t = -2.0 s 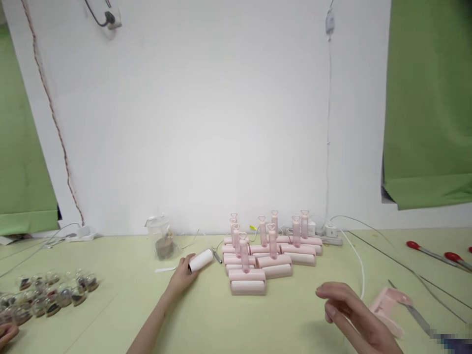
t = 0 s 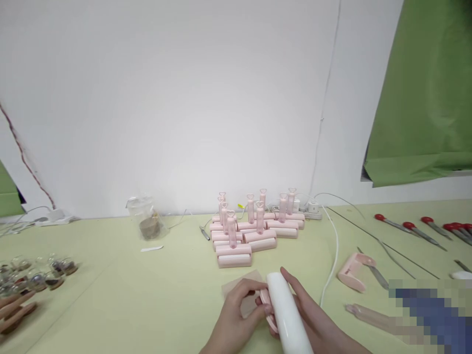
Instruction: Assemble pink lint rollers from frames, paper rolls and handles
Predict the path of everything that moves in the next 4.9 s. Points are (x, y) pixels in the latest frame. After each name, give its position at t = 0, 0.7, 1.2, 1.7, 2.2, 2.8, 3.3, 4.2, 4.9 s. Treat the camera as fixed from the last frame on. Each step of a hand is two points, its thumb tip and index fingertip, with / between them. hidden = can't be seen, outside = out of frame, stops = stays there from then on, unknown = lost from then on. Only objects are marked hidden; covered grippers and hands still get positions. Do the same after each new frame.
white paper roll: (288, 315) (284, 331) (261, 292) (273, 310) (267, 315) (239, 297) (226, 288) (237, 296) (267, 326)
pink roller frame: (354, 271) (354, 271) (354, 271) (354, 271) (354, 271) (342, 274) (319, 282) (251, 305) (279, 346)
round pink end cap: (265, 298) (268, 300) (239, 279) (269, 324) hidden hidden hidden hidden hidden
round pink end cap: (271, 323) (274, 347) (283, 304) hidden hidden hidden hidden hidden hidden
left hand: (267, 302)/(267, 285) (263, 303)/(273, 296) (251, 298)/(247, 283) (273, 336)/(272, 312) (267, 274)/(264, 269) (232, 265)/(242, 269) (218, 261)/(224, 260) (256, 293)/(237, 256) outside/(275, 306)
right hand: (278, 269)/(270, 300) (266, 283)/(269, 342) (288, 266)/(269, 272) (284, 303)/(265, 275) (280, 314)/(274, 251) (350, 266)/(346, 268) unknown

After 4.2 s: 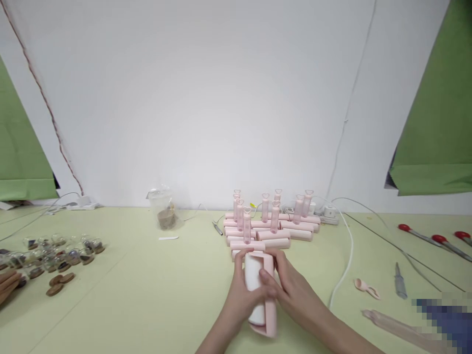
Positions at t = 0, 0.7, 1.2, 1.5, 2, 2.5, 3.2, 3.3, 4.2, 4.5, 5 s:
white paper roll: (254, 285) (282, 316) (283, 320) (285, 325) (271, 296) (269, 264) (253, 298) (253, 297) (266, 306) stops
pink roller frame: (269, 293) (295, 334) (296, 336) (297, 340) (290, 287) (284, 261) (253, 283) (252, 283) (265, 291) (264, 291) (265, 296)
clear pink roller cover: (262, 278) (262, 278) (262, 278) (262, 278) (262, 278) (261, 292) (256, 304) (256, 303) (264, 310) (265, 313) (265, 314)
clear pink handle tube: (402, 329) (402, 329) (402, 329) (402, 329) (402, 329) (402, 329) (402, 329) (402, 329) (306, 290) (279, 279) (264, 282)
left hand: (274, 283)/(253, 249) outside/(291, 298) outside/(293, 307) outside/(297, 313) (288, 311)/(281, 271) (257, 303)/(242, 253) (250, 311)/(245, 276) (250, 310)/(245, 274) (250, 316)/(247, 282) (251, 318)/(247, 281) (254, 324)/(245, 292)
right hand: (264, 270)/(261, 264) (312, 331)/(302, 330) (311, 332)/(312, 338) (312, 333)/(311, 337) (288, 305)/(281, 294) (280, 253)/(269, 241) (248, 286)/(238, 274) (248, 290)/(236, 273) unknown

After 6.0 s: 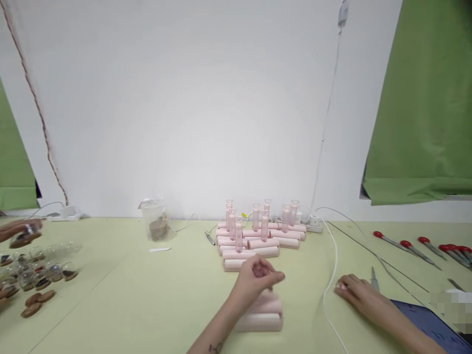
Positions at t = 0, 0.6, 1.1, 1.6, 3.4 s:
pink heart-shaped handle insert: (341, 286) (262, 254) (257, 258) (258, 255) (262, 272)
left hand: (284, 275)/(271, 268) (278, 279)/(265, 285) (274, 278)/(263, 281) (267, 274)/(263, 280) (252, 275)/(250, 282)
right hand: (336, 283)/(339, 290) (258, 254)/(255, 261) (253, 256)/(260, 272) (250, 257)/(252, 265) (247, 275)/(232, 281)

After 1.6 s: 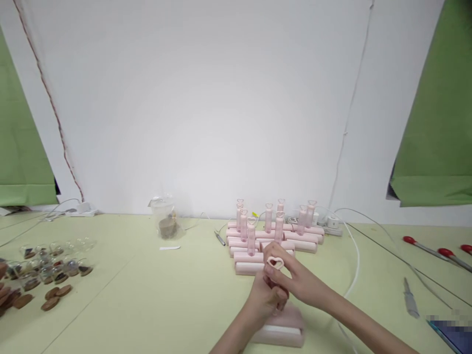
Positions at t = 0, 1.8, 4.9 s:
white paper roll: (280, 332) hidden (287, 265)
pink roller frame: (284, 319) hidden (287, 256)
clear pink roller cover: (279, 340) hidden (287, 270)
clear pink handle tube: (276, 285) hidden (287, 239)
pink heart-shaped handle insert: (275, 263) (279, 281) (289, 223)
left hand: (286, 285)/(280, 289) (267, 282)/(265, 289) (236, 271)/(236, 267)
right hand: (266, 265)/(268, 273) (263, 283)/(246, 289) (328, 238)/(323, 239)

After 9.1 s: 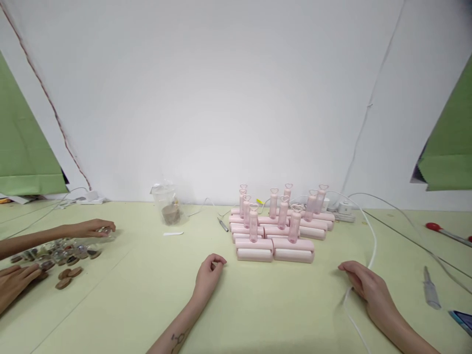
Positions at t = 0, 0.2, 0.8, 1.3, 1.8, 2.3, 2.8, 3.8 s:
white paper roll: (293, 254) (293, 254) (293, 254) (293, 254) (302, 298) (300, 305) (270, 284) hidden
pink roller frame: (293, 245) (293, 245) (293, 245) (293, 245) (294, 286) (292, 296) (264, 274) hidden
clear pink roller cover: (293, 259) (293, 259) (293, 259) (293, 259) (303, 306) (304, 312) (273, 289) hidden
clear pink handle tube: (294, 227) (294, 227) (294, 227) (294, 227) (306, 262) (302, 273) (272, 255) (291, 285)
pink heart-shaped handle insert: (296, 209) (296, 209) (296, 209) (296, 209) (312, 242) (309, 250) (276, 237) (313, 287)
small gray metal tool: (430, 289) (430, 289) (430, 289) (430, 289) (430, 289) (453, 277) (384, 216) (304, 275)
right hand: (345, 264)/(342, 270) (346, 265)/(343, 271) (345, 261)/(343, 268) (317, 231)/(314, 231) (302, 252)/(307, 261) (402, 265)/(399, 267) (384, 232)/(374, 221) (297, 282)/(307, 281)

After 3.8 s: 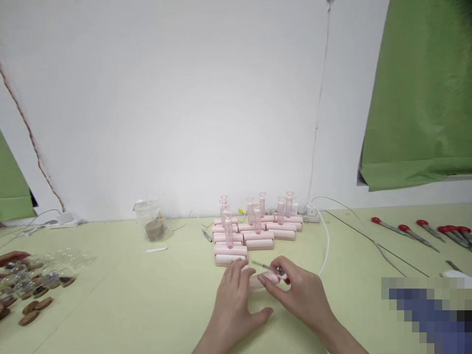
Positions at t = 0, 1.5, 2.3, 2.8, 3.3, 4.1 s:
white paper roll: hidden (240, 310) (241, 287) (243, 263) (238, 291) (232, 281)
pink roller frame: hidden (231, 300) (247, 299) (256, 268) (251, 297) (241, 286)
clear pink roller cover: hidden (244, 316) (236, 285) (221, 282) (208, 281) (208, 281)
clear pink handle tube: (262, 280) (229, 277) (275, 290) (289, 266) (284, 284) (308, 253)
pink heart-shaped handle insert: (276, 277) (300, 258) (277, 245) stops
small gray metal tool: (269, 268) (309, 259) (268, 272) (294, 246) (281, 261) (268, 250)
left hand: (264, 310)/(259, 276) (235, 332)/(228, 293) (240, 313)/(236, 280) (219, 265)/(226, 263) (256, 307)/(256, 297) (241, 283)/(237, 278)
right hand: (264, 276)/(273, 274) (306, 255)/(319, 267) (259, 280)/(265, 288) (278, 259)/(278, 262) (270, 276)/(282, 291) (278, 260)/(276, 261)

